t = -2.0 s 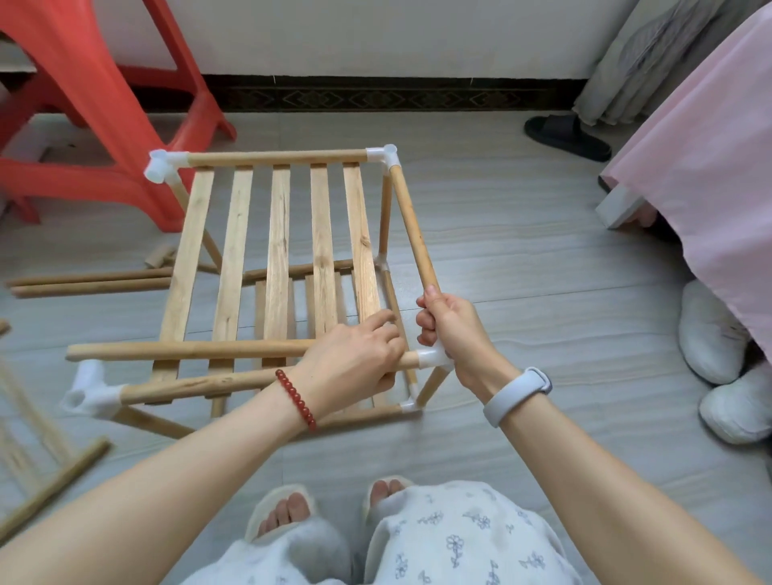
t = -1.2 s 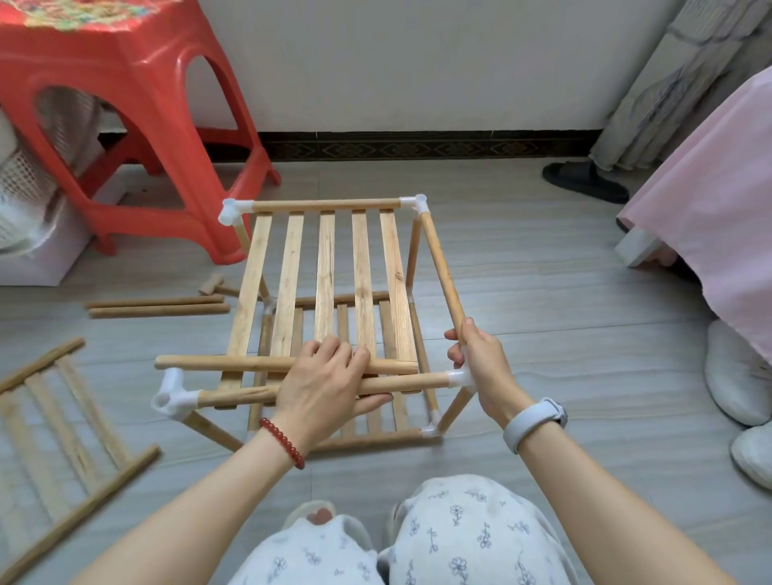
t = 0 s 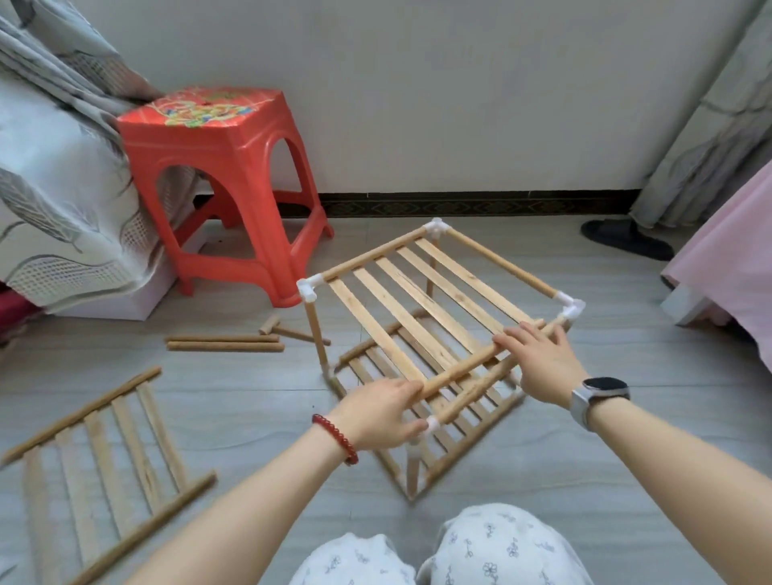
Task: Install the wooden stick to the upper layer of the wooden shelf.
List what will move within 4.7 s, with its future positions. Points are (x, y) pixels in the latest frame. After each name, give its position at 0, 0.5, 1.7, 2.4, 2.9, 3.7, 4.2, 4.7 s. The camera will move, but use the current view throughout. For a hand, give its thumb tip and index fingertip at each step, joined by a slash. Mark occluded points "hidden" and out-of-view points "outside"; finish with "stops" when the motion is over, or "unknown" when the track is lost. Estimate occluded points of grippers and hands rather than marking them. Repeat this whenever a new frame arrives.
wooden slatted shelf: (422, 332) (452, 310) (449, 312) (447, 318) (454, 323) (410, 322) stops
wooden rail stick: (476, 359) (510, 344) (508, 386) (483, 386) (519, 335) stops
white plastic corner connector: (420, 432) (420, 432) (420, 432) (420, 432) (577, 369) (503, 290) (500, 292) (504, 299)
left hand: (427, 417)/(419, 397) (328, 327)/(348, 294) (374, 396)/(382, 369) (365, 354)/(362, 328) (430, 347)/(428, 330) (472, 289)/(480, 271) (492, 271)/(470, 288) (494, 272)/(468, 287)
right hand: (523, 357)/(490, 331) (482, 372)/(458, 365) (435, 390)/(437, 381) (403, 393)/(406, 385) (564, 362)/(583, 360) (497, 296)/(503, 295) (494, 298)/(501, 300) (497, 308)/(503, 309)

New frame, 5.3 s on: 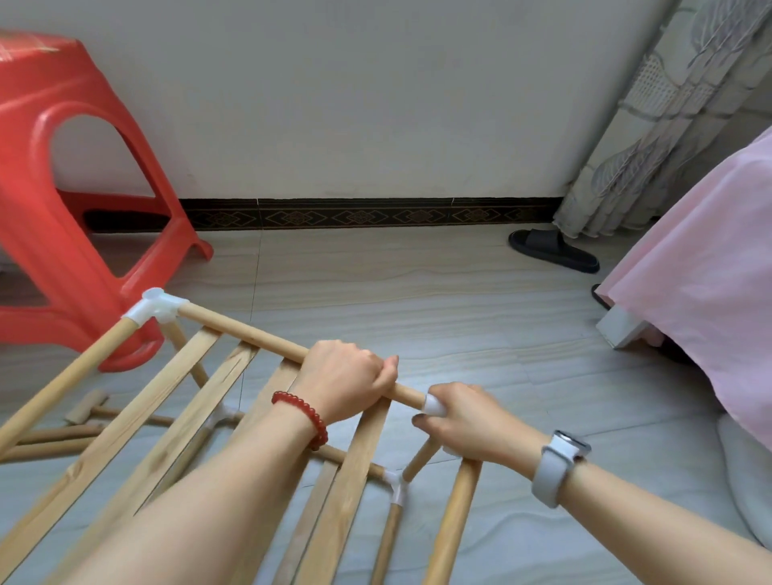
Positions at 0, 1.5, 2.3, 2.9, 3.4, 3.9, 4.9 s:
wooden slatted shelf: (241, 464) (236, 472) (236, 472) (147, 550) (7, 524) outside outside
wooden rail stick: (452, 525) (452, 525) (452, 525) outside outside outside outside
white plastic corner connector: (434, 406) (469, 374) (486, 412) (480, 417) (318, 574) outside outside
left hand: (395, 346)/(359, 374) (454, 343)/(471, 342) (470, 345)/(458, 354) (446, 480)/(432, 476) outside/(258, 574) outside/(247, 571) outside/(348, 528)
right hand: (419, 415)/(437, 421) (473, 429)/(458, 428) (460, 395)/(470, 392) (471, 401)/(467, 397) (325, 528)/(341, 540) (294, 546)/(311, 543) (329, 578)/outside

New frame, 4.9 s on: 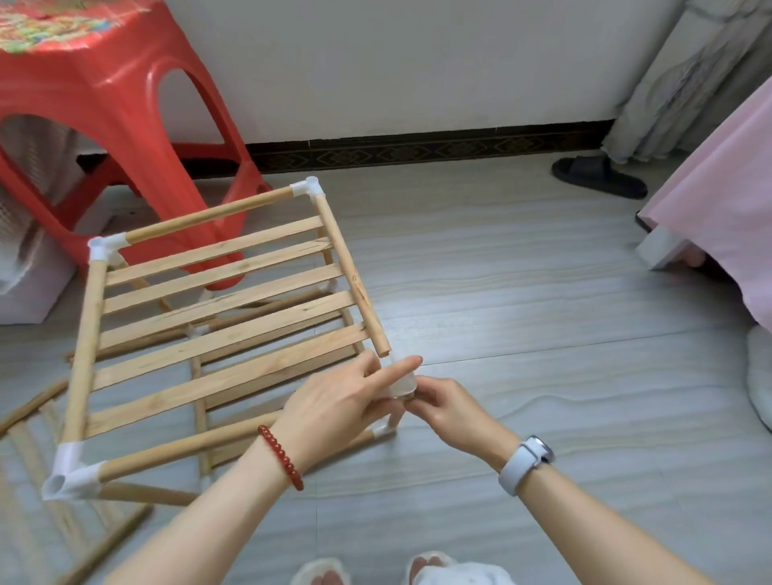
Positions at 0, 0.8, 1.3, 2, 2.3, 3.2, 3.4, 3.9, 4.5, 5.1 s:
wooden slatted shelf: (223, 338) (218, 349) (218, 346) (217, 339) (216, 336) (193, 355) (203, 362) (225, 346) (306, 291) (335, 392)
wooden rail stick: (235, 434) (218, 455) (216, 452) (237, 450) (237, 450) (135, 486) (125, 498) (546, 520) stops
white plastic corner connector: (402, 384) (367, 415) (368, 409) (366, 415) (362, 409) (341, 464) (341, 464) (394, 401) (470, 233) (543, 343)
left hand: (404, 401)/(424, 353) (383, 429)/(380, 405) (385, 434)/(378, 413) (337, 379)/(364, 348) (352, 368)/(359, 357) (316, 472)/(278, 473) (318, 485)/(280, 482) (358, 364)/(362, 342) (426, 216)/(428, 212) (498, 362)/(491, 327)
right hand: (407, 398)/(388, 398) (366, 437)/(357, 443) (369, 434)/(364, 444) (354, 404)/(371, 423) (355, 397)/(371, 417) (324, 365)/(321, 382) (330, 376)/(326, 390) (381, 390)/(382, 402) (455, 246)/(465, 254) (531, 295)/(512, 289)

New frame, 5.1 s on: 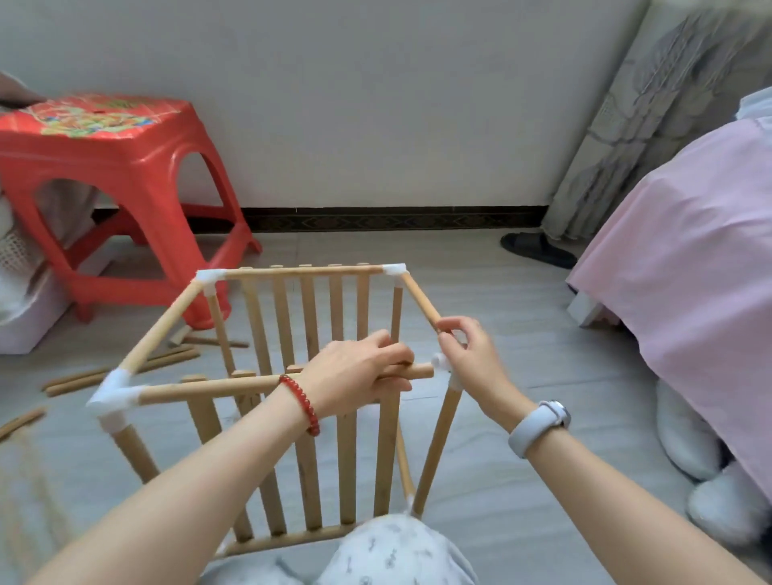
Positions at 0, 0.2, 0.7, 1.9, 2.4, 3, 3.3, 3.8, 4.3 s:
wooden slatted shelf: (296, 392) (294, 405) (285, 401) (267, 398) (265, 383) (260, 397) (298, 380) (292, 333) (298, 368)
white plastic corner connector: (446, 362) (459, 417) (443, 443) (421, 432) (403, 426) (414, 376) stops
left hand: (414, 374)/(413, 352) (430, 435)/(421, 417) (419, 458)/(410, 451) (366, 459)/(328, 454) (366, 440)/(337, 432) (255, 389)/(232, 401) (272, 276)/(268, 259) (289, 357)/(290, 334) (280, 420)/(281, 399)
right hand: (443, 330)/(430, 326) (449, 362)/(445, 374) (434, 371)/(437, 403) (411, 362)/(395, 390) (391, 352)/(384, 371) (352, 367)/(350, 375) (357, 297)/(340, 264) (306, 358)/(302, 340) (315, 404)/(317, 389)

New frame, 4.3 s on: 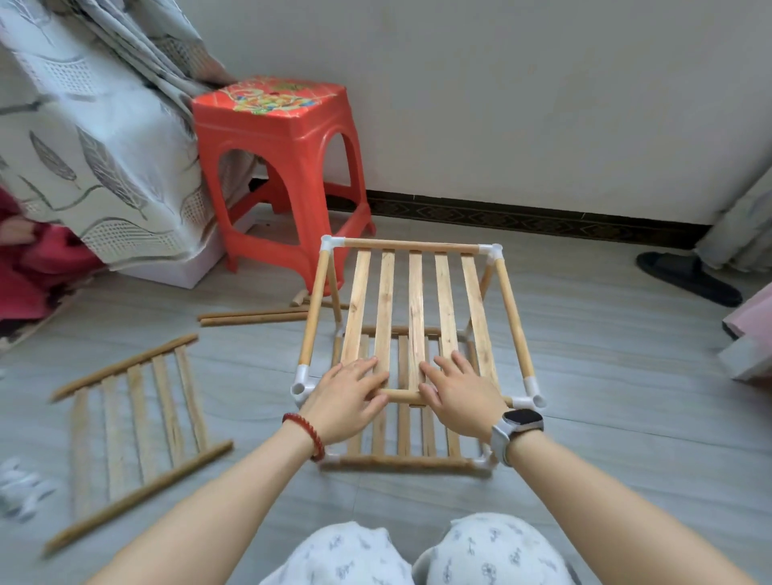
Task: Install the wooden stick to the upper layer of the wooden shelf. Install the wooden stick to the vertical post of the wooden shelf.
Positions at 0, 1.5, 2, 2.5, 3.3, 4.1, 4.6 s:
wooden post stick: hidden outside outside (121, 248) (277, 299) (290, 333) (275, 322)
wooden post stick: hidden outside outside (19, 316) (192, 319) (180, 334) (210, 233)
wooden post stick: hidden outside outside (14, 320) (188, 330) (175, 345) (183, 242)
left hand: (393, 388)/(391, 369) outside outside (59, 325)/(63, 324) (213, 328)/(218, 325) (200, 340)/(207, 336) (230, 283)/(251, 273)
right hand: (424, 382)/(424, 368) outside (33, 518)/(44, 512) (148, 298)/(148, 300) (268, 326)/(259, 323) (274, 357)/(271, 361) (256, 174)/(253, 158)

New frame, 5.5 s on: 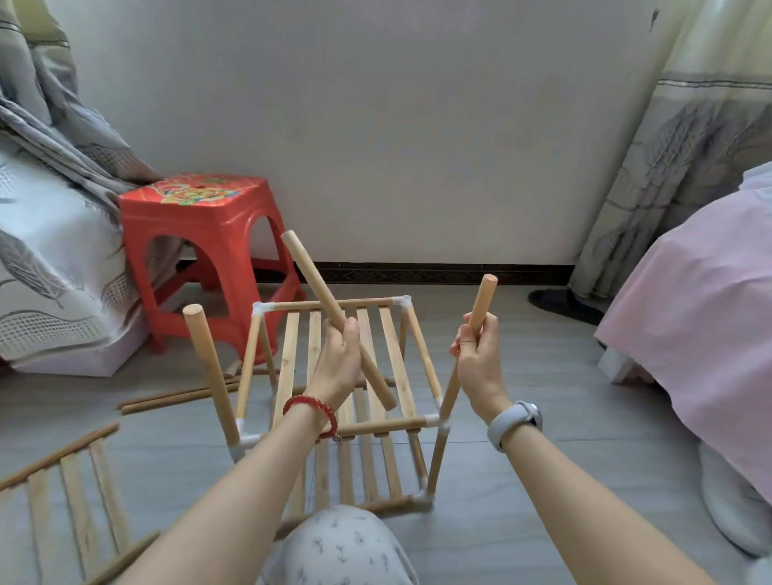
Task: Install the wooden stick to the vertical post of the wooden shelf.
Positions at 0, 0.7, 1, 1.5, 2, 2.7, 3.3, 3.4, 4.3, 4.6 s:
wooden post stick: (466, 350) (466, 361) (462, 367) (460, 355) stops
wooden post stick: (338, 318) (343, 315) (349, 310) (379, 233) (409, 254) (425, 260) (412, 242) (409, 240) (395, 243) (432, 249)
left hand: (351, 314)/(349, 315) (362, 325)/(361, 327) (364, 324)/(366, 325) (370, 274)/(373, 277) (342, 311)/(330, 294) (350, 340)/(340, 320) (351, 339)/(342, 317) (352, 338)/(342, 317) (349, 339)/(342, 318) (345, 338)/(341, 316)
right hand: (466, 324)/(462, 318) (464, 348)/(460, 341) (461, 357)/(455, 354) (363, 219)/(363, 221) (411, 245)/(418, 244) (427, 253)/(432, 252) (406, 249)/(408, 249) (404, 246)/(406, 245) (394, 251)/(393, 251) (426, 253)/(420, 256)

